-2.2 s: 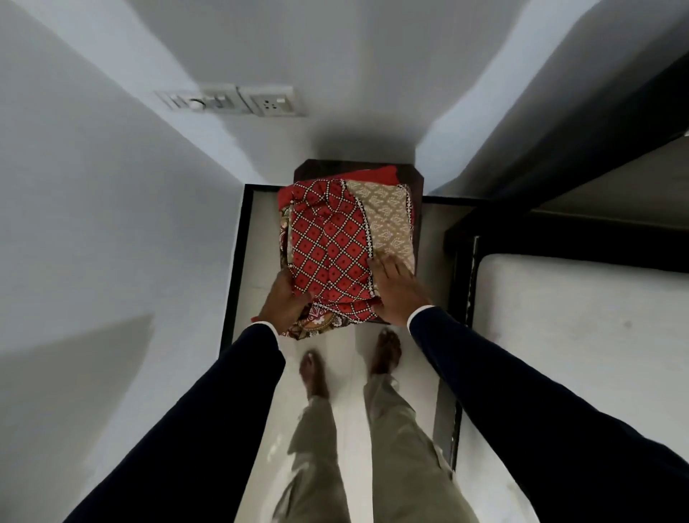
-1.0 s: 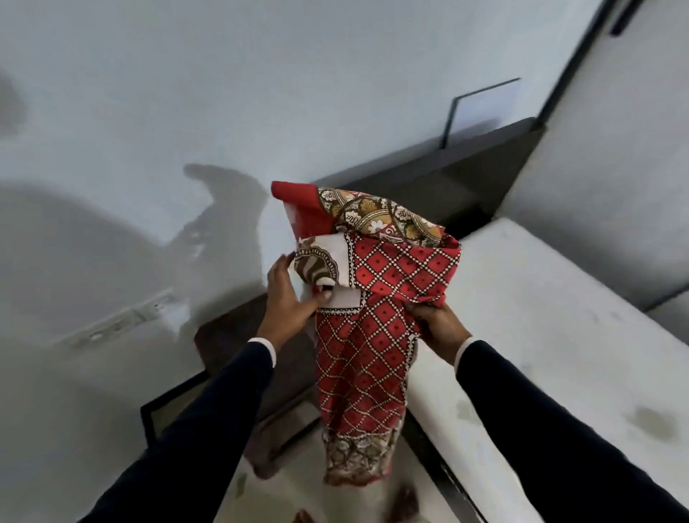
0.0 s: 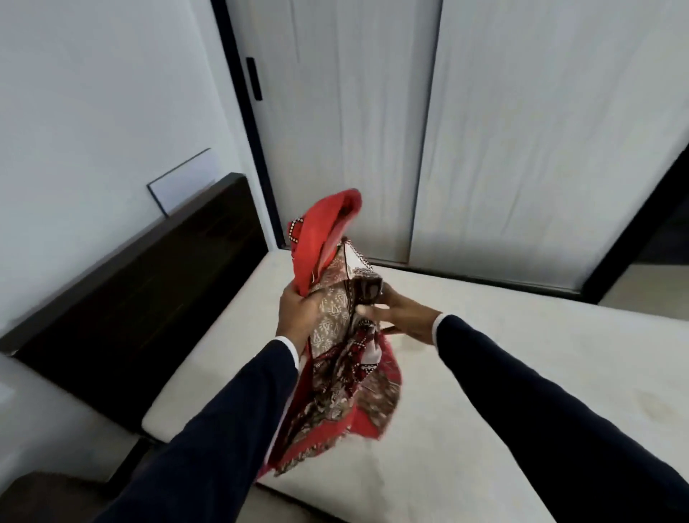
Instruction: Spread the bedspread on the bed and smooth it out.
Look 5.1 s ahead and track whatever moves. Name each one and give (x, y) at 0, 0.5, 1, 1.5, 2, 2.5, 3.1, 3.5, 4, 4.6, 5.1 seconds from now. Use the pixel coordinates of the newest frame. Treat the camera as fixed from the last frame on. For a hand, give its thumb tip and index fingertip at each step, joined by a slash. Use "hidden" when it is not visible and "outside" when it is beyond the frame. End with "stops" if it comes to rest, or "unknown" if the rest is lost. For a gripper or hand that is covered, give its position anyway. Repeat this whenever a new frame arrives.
red patterned bedspread: (339, 334) (355, 279) (393, 291) (422, 347) (421, 326) (459, 279) (411, 343) (409, 351) (409, 351) (401, 343) (403, 353)
left hand: (327, 290)/(324, 281) (343, 251)/(341, 240) (309, 232)/(313, 230) (350, 267)/(360, 270) (447, 333)/(434, 305) (374, 243)/(374, 243) (360, 282)/(377, 271) (349, 378)/(352, 369) (348, 383)/(340, 374) (351, 335)/(351, 340) (344, 388)/(350, 377)
right hand: (355, 311)/(357, 291) (354, 245)/(344, 252) (467, 214)/(460, 221) (477, 295)/(474, 285) (488, 236)/(491, 234) (594, 196)/(593, 200) (500, 308)/(501, 304) (452, 383)/(447, 381) (397, 406)/(401, 400) (372, 369)/(383, 359) (380, 394)/(382, 378)

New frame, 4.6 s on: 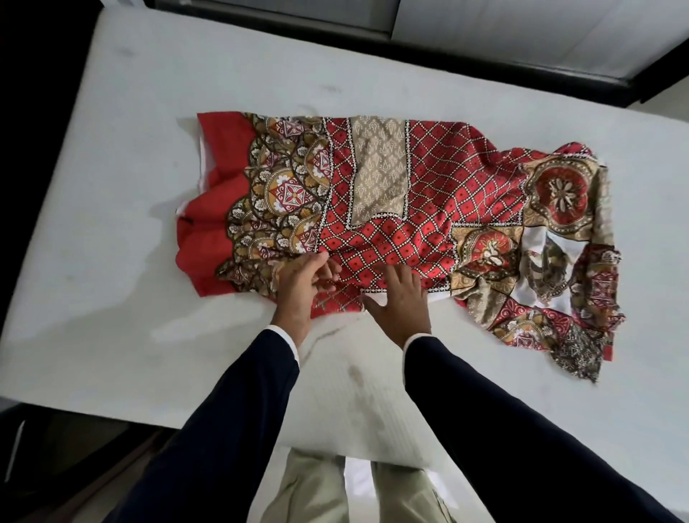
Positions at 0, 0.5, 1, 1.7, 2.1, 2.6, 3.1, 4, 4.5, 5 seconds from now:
red patterned bedspread: (401, 221) (398, 226) (406, 220) (438, 223) (409, 179) outside (481, 91) (462, 221) (465, 213) (437, 238)
left hand: (326, 256)/(328, 274) (318, 319)/(325, 299) (328, 249)/(328, 244) (622, 81)/(647, 50) outside unknown
right hand: (363, 296)/(381, 274) (374, 317)/(376, 291) (383, 272)/(384, 275) (579, 224)/(588, 191) outside unknown

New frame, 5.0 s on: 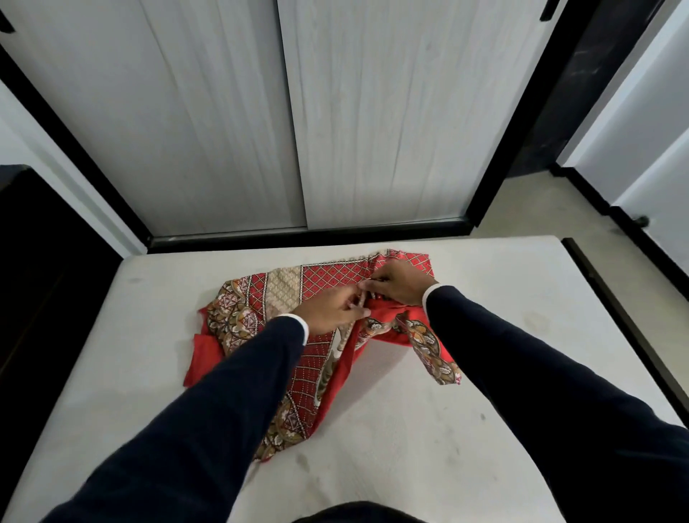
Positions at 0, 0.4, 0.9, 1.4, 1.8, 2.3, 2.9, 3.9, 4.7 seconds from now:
red patterned bedspread: (318, 334) (328, 337) (345, 329) (336, 329) (339, 337) (331, 316) (250, 34) (291, 354) (285, 438)
left hand: (367, 310)/(366, 301) (343, 327)/(343, 323) (268, 221)/(266, 228) (303, 299)/(287, 287) (255, 299)/(253, 291) (228, 205)/(232, 198) outside (178, 449)/(181, 440) outside
right hand: (362, 283)/(380, 297) (365, 293)/(391, 306) (407, 260)/(413, 260) (405, 244)/(394, 255) (403, 263)/(406, 280) (384, 208)/(381, 202) outside (422, 392)/(428, 366) outside

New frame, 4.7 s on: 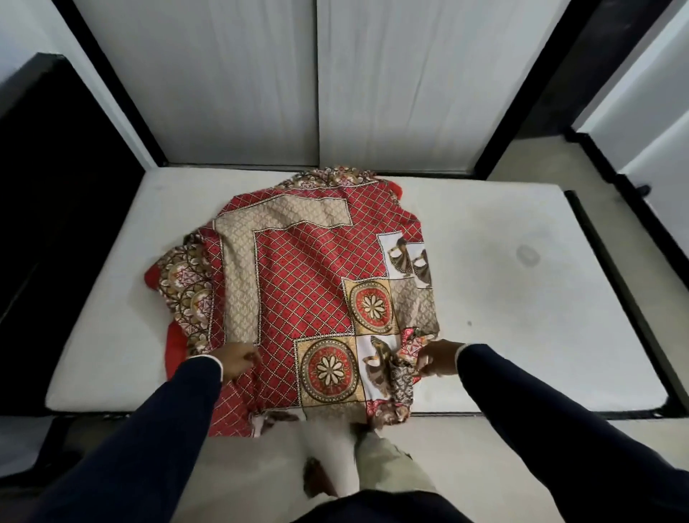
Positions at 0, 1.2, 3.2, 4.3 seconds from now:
red patterned bedspread: (307, 297) (325, 259) (549, 142) (509, 133)
left hand: (246, 364)/(256, 363) (381, 304)/(387, 304) unknown
right hand: (423, 374)/(423, 370) (406, 314)/(416, 310) unknown

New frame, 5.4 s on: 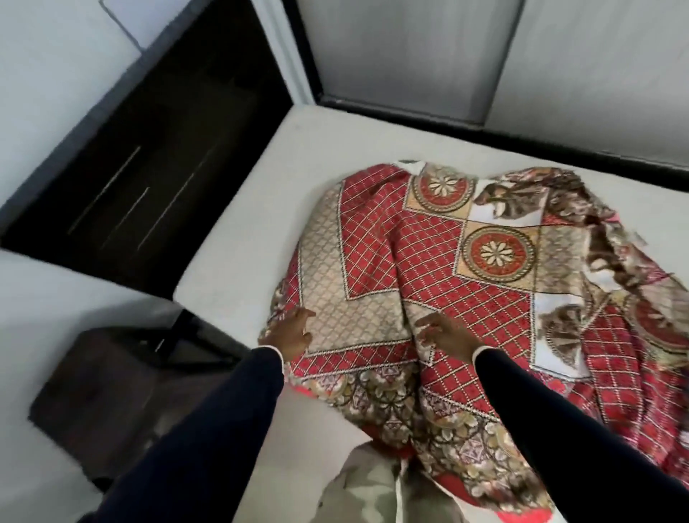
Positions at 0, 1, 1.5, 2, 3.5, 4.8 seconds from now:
red patterned bedspread: (474, 313) (354, 267) (273, 247) (346, 262) (384, 286) (309, 213)
left hand: (306, 337)/(313, 316) (272, 339)/(269, 337) (189, 227)/(178, 227) (234, 265)/(230, 273) (303, 278)/(312, 271) (229, 204)/(228, 201)
right hand: (426, 343)/(418, 336) (295, 287)/(289, 289) (324, 289)/(320, 288) (314, 257)/(306, 262) (344, 270)/(350, 247) (295, 130)/(289, 137)

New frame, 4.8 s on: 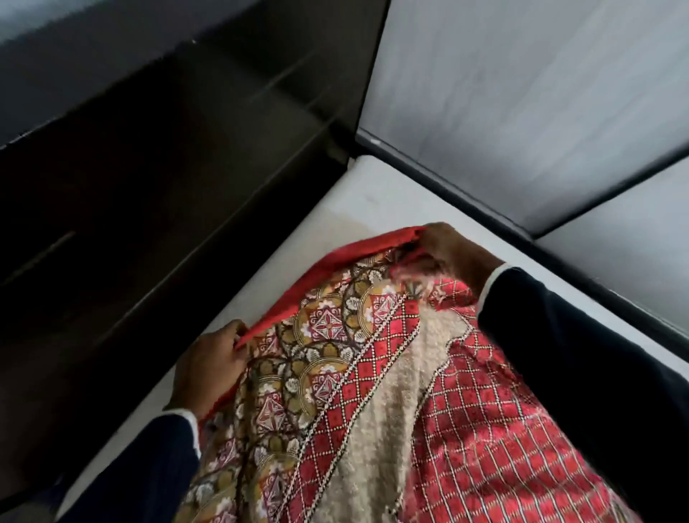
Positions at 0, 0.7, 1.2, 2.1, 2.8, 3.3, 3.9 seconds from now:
red patterned bedspread: (409, 404) (389, 325) (393, 340) (358, 392) (457, 468) outside outside
left hand: (248, 345)/(246, 336) (236, 243)/(232, 231) (232, 357)/(210, 342) (90, 515)/(126, 447) outside outside outside
right hand: (418, 246)/(404, 255) (403, 123)/(410, 98) (334, 277)/(343, 246) outside outside outside outside

